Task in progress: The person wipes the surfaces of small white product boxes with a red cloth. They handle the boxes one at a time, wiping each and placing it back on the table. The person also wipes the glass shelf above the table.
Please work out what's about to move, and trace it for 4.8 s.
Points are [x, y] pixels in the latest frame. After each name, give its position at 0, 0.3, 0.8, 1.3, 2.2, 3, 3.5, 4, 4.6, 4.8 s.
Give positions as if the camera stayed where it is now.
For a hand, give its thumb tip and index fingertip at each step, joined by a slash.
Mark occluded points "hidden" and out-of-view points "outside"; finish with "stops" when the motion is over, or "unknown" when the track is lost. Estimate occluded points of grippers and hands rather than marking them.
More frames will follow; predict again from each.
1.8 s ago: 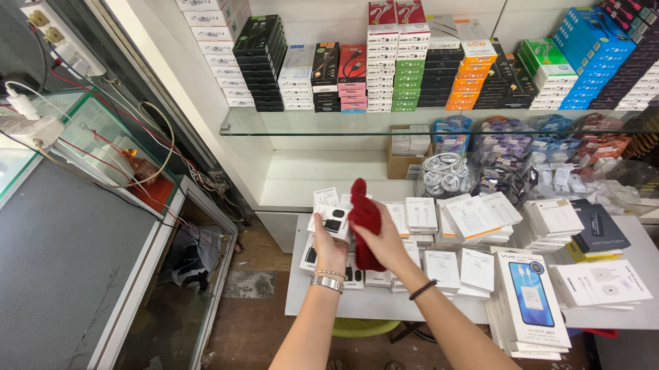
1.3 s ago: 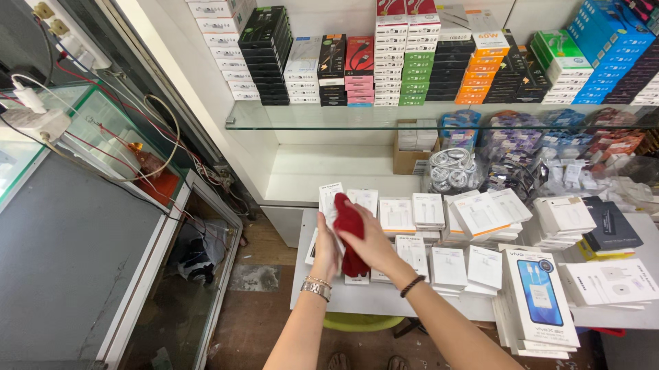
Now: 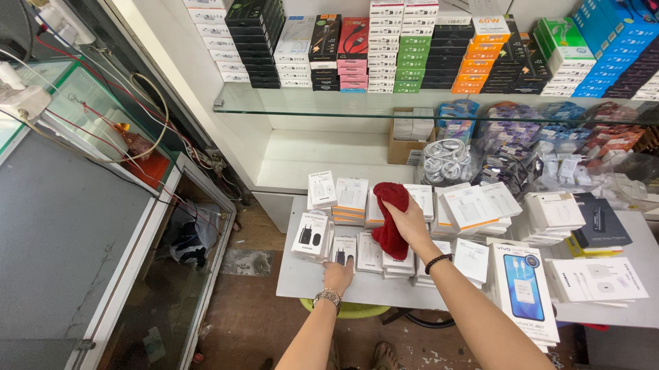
red cloth: [390, 218] [393, 222] [393, 225] [385, 211] [383, 210] [359, 208] [388, 207] [411, 202] [420, 222] [408, 229]
white box with black charger picture: [343, 252] [347, 250] [348, 254] [368, 226] [358, 224] [335, 200] [313, 229] stops
left hand: [353, 252]/[329, 262] [341, 249]/[330, 257] [343, 251]/[330, 253] [367, 219]/[361, 210] [361, 230]/[361, 209] [335, 193]/[337, 187] [316, 209]/[297, 209] [321, 206]/[306, 194] [377, 250]/[358, 247] [371, 245]/[355, 239]
right hand: [386, 201]/[392, 190] [390, 203]/[393, 198] [388, 205]/[390, 202] [377, 201]/[389, 184] [376, 210]/[368, 200] [350, 207]/[358, 189] [384, 195]/[387, 188] [409, 182]/[410, 182] [418, 203]/[418, 199] [404, 206]/[401, 208]

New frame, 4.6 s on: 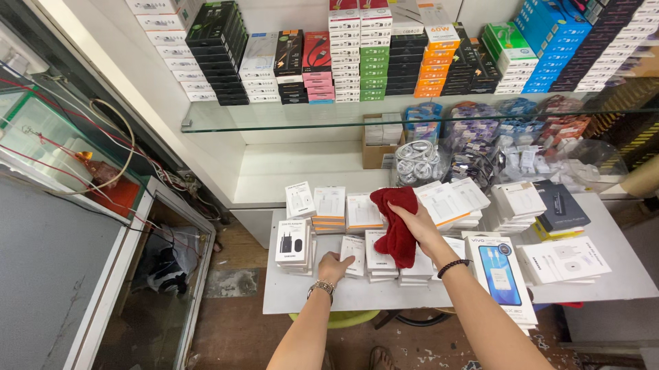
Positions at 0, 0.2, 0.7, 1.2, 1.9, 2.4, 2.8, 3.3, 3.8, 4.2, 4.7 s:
red cloth: [396, 223] [386, 231] [377, 204] [372, 213] [353, 210] [351, 214] [359, 216] [388, 211] [411, 214] [358, 217] [361, 217]
small white adapter box: [353, 255] [348, 252] [340, 229] [337, 217] [321, 208] [288, 224] [287, 192] [291, 193] stops
small white adapter box: [380, 252] [380, 252] [380, 252] [380, 252] [380, 252] [380, 252] [380, 252] [380, 252] [374, 249] [354, 243] [339, 223]
left hand: [359, 255]/[341, 254] [352, 251]/[337, 246] [344, 228]/[332, 207] [343, 230]/[335, 205] [329, 218]/[321, 196] [291, 216]/[279, 204] [292, 183]/[275, 177] [320, 181]/[299, 162] [376, 239]/[369, 235] [346, 213]/[356, 213] [351, 231]/[338, 213]
right hand: [392, 205]/[393, 201] [380, 209]/[378, 212] [369, 180]/[376, 173] [373, 188]/[369, 182] [343, 183]/[339, 184] [343, 190]/[345, 188] [354, 189]/[354, 190] [387, 184]/[385, 184] [414, 185]/[405, 191] [352, 215]/[361, 194] [356, 203]/[359, 189]

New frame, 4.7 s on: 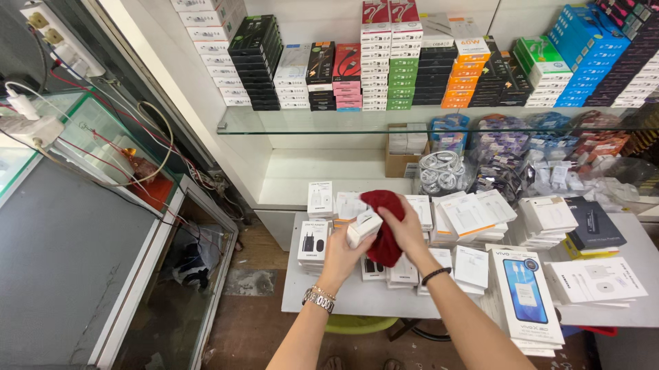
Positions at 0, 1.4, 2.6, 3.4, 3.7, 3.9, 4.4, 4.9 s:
red cloth: [384, 224] [365, 209] [348, 212] [389, 225] [412, 220] [429, 214] [441, 228] [382, 228]
small white adapter box: [364, 227] [351, 228] [341, 231] [321, 192] stops
small white adapter box: [403, 269] [403, 269] [403, 269] [403, 269] [403, 269] [403, 269] [399, 266] [375, 248]
left hand: [373, 237]/[361, 219] [343, 207]/[349, 202] [328, 204]/[342, 197] [321, 179]/[303, 181] [330, 187]/[306, 170] [373, 209]/[369, 204] [402, 260]/[383, 255] [366, 222]/[376, 220]
right hand: [379, 209]/[383, 196] [369, 189]/[358, 191] [343, 190]/[343, 183] [392, 200]/[394, 198] [417, 194]/[417, 193] [435, 188]/[437, 186] [448, 202]/[446, 200] [374, 230]/[382, 209]

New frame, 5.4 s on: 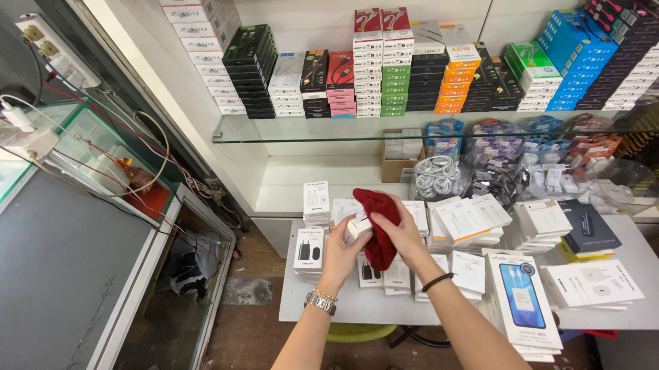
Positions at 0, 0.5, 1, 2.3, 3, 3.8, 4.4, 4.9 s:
red cloth: [379, 226] [380, 224] [379, 245] [428, 236] [389, 227] [374, 229] [366, 239] [395, 221]
small white adapter box: [357, 227] [354, 228] [333, 224] [316, 191] [316, 191] [316, 191] hidden hidden
small white adapter box: [397, 275] [397, 275] hidden [397, 269] [370, 256] [368, 245] [316, 200] [311, 183]
left hand: [368, 234]/[363, 215] [360, 239]/[358, 218] [326, 214]/[324, 205] [414, 273]/[374, 254] [370, 237]/[370, 233] [380, 254]/[362, 214] [312, 185]/[308, 181] [324, 166]/[280, 151]
right hand: [374, 215]/[377, 198] [368, 217]/[358, 200] [363, 230]/[364, 224] [420, 214]/[425, 208] [384, 226]/[392, 206] [364, 226]/[353, 206] [354, 223]/[356, 211] [389, 201]/[393, 191]

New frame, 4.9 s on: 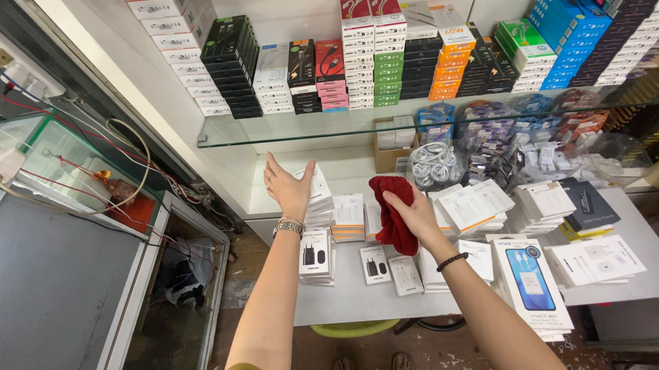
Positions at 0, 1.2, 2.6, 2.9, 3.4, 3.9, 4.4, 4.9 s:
red cloth: [394, 214] [420, 237] [380, 207] [357, 228] [368, 216] [343, 213] [328, 218] [376, 262]
small white adapter box: [406, 274] [394, 247] [348, 226] [335, 235] [341, 226] [326, 222] [312, 217] [298, 206]
left hand: [316, 162]/[269, 150] [398, 273]/[375, 224] [356, 240]/[351, 211] [343, 240]/[342, 217] [348, 219]/[337, 202] [310, 202]/[320, 191] [309, 202]/[311, 193] [291, 193]/[286, 195]
right hand: [387, 193]/[390, 183] [400, 215]/[396, 210] [375, 184]/[368, 178] [345, 224]/[326, 211] [355, 185]/[344, 184] [338, 207]/[339, 185] [329, 217]/[326, 192] [367, 258]/[371, 238]

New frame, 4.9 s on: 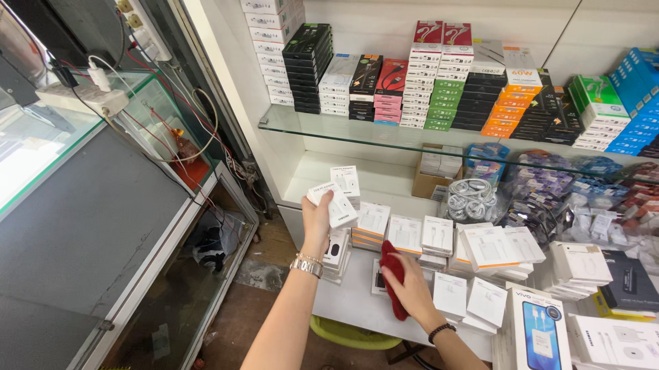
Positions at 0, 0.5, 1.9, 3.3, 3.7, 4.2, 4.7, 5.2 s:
red cloth: [392, 277] [397, 298] stops
small white adapter box: hidden hidden hidden hidden hidden hidden [361, 231] [360, 211]
small white adapter box: [334, 205] [346, 179] [327, 166] [311, 154] stops
left hand: [331, 191]/[325, 192] [352, 161]/[341, 165] [323, 173]/[330, 168] [309, 183]/[306, 185] [306, 186]/[308, 190] [331, 201]/[339, 206] [363, 214]/[364, 224] [360, 201]/[345, 192]
right hand: [384, 273]/[393, 256] [372, 190]/[375, 187] [331, 186]/[344, 184] [318, 161]/[328, 171] [322, 160]/[332, 172] [323, 185]/[340, 184] [369, 226]/[373, 235] [360, 208]/[365, 199]

